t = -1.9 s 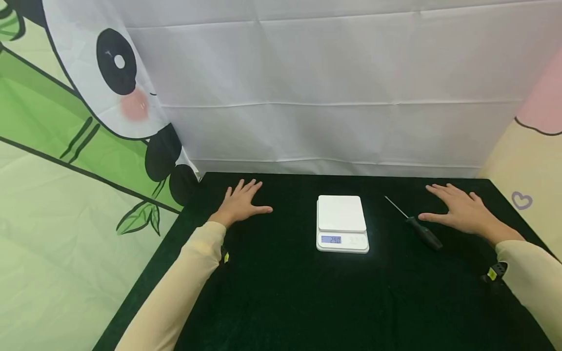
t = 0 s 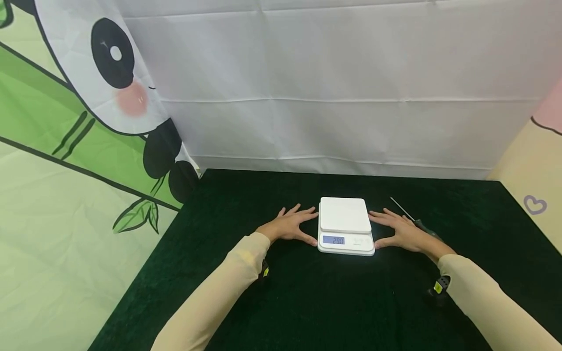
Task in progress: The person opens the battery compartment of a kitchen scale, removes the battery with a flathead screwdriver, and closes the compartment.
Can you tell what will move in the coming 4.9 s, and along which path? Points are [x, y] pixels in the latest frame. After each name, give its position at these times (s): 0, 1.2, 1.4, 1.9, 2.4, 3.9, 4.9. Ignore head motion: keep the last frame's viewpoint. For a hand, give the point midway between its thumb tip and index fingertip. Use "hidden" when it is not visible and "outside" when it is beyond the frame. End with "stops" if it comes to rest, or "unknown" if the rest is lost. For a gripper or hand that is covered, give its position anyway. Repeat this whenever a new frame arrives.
white kitchen scale: [345, 226] [350, 211] [350, 207] [349, 202] [348, 199] [346, 210] [346, 220]
left hand: [310, 226] [311, 214] [310, 209] [311, 201] [312, 201] [313, 215] [312, 202]
right hand: [362, 229] [372, 218] [371, 213] [366, 209] [364, 207] [365, 218] [363, 230]

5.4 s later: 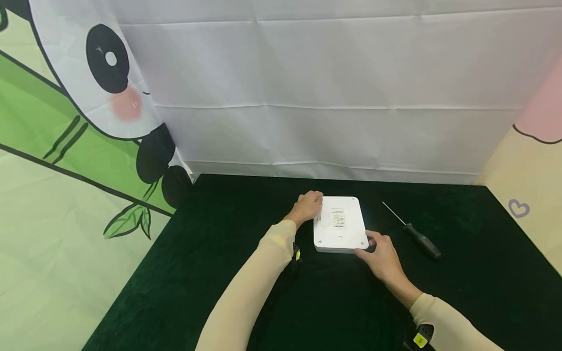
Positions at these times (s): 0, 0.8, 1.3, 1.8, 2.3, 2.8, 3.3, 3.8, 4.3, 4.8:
white battery cover: [327, 219] [325, 224] [324, 227] [326, 230] [327, 231] [329, 232] stops
left hand: [314, 195] [300, 201] [293, 209] [290, 216] [289, 219] [290, 225] [292, 223] [294, 225] [306, 220] [307, 224]
right hand: [353, 241] [362, 237] [362, 237] [359, 233] [355, 236] [356, 235] [358, 233] [359, 231] [336, 222] [332, 225]

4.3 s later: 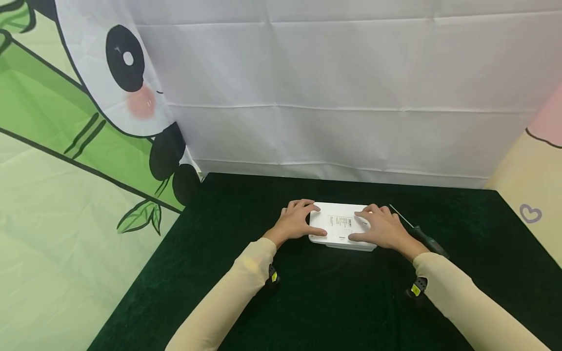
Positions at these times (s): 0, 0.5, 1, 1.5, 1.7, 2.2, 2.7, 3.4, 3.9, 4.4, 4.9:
white battery cover: [342, 233] [340, 232] [340, 232] [341, 232] [341, 231] [340, 229] [339, 229] [352, 227] [389, 231] [400, 242] [402, 243]
right hand: [344, 223] [340, 225] [339, 225] [339, 224] [339, 224] [336, 230] [336, 233] [351, 230] [387, 234] [395, 247] [410, 234]

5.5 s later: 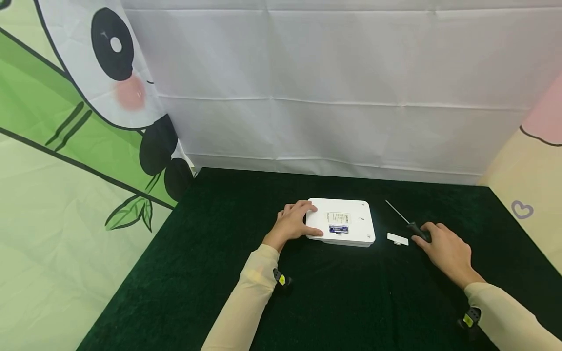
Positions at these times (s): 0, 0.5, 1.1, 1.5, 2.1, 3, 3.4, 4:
black-handled screwdriver: [416, 229] [410, 220] [397, 213] [390, 212] [378, 206] [394, 227] stops
right hand: [408, 233] [406, 224] [395, 213] [388, 210] [376, 204] [391, 226] [391, 230] [394, 231]

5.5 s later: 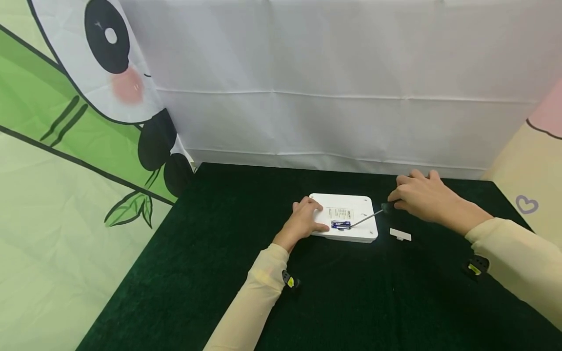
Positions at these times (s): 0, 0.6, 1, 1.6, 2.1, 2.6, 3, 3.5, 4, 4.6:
black-handled screwdriver: [387, 208] [390, 210] [396, 219] [391, 211] [388, 209] [395, 217] [397, 226] [397, 229] [405, 221] [455, 221]
right hand: [383, 205] [386, 207] [393, 217] [387, 208] [384, 205] [390, 215] [393, 226] [393, 229] [402, 222] [450, 225]

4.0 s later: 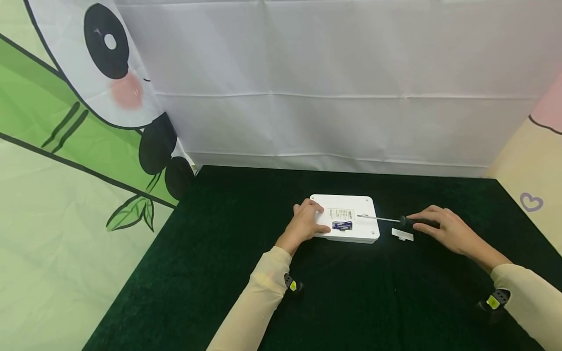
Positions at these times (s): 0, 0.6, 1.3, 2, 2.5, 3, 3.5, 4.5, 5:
black-handled screwdriver: [407, 221] [458, 220] [464, 226] stops
blue battery: [342, 224] [342, 224] [342, 224] [342, 224] [342, 224] [343, 224] [362, 213] [434, 231] [433, 230]
right hand: [404, 222] [453, 224] [463, 227] [363, 210] [342, 223] [342, 222] [363, 214] [430, 233] [393, 218]

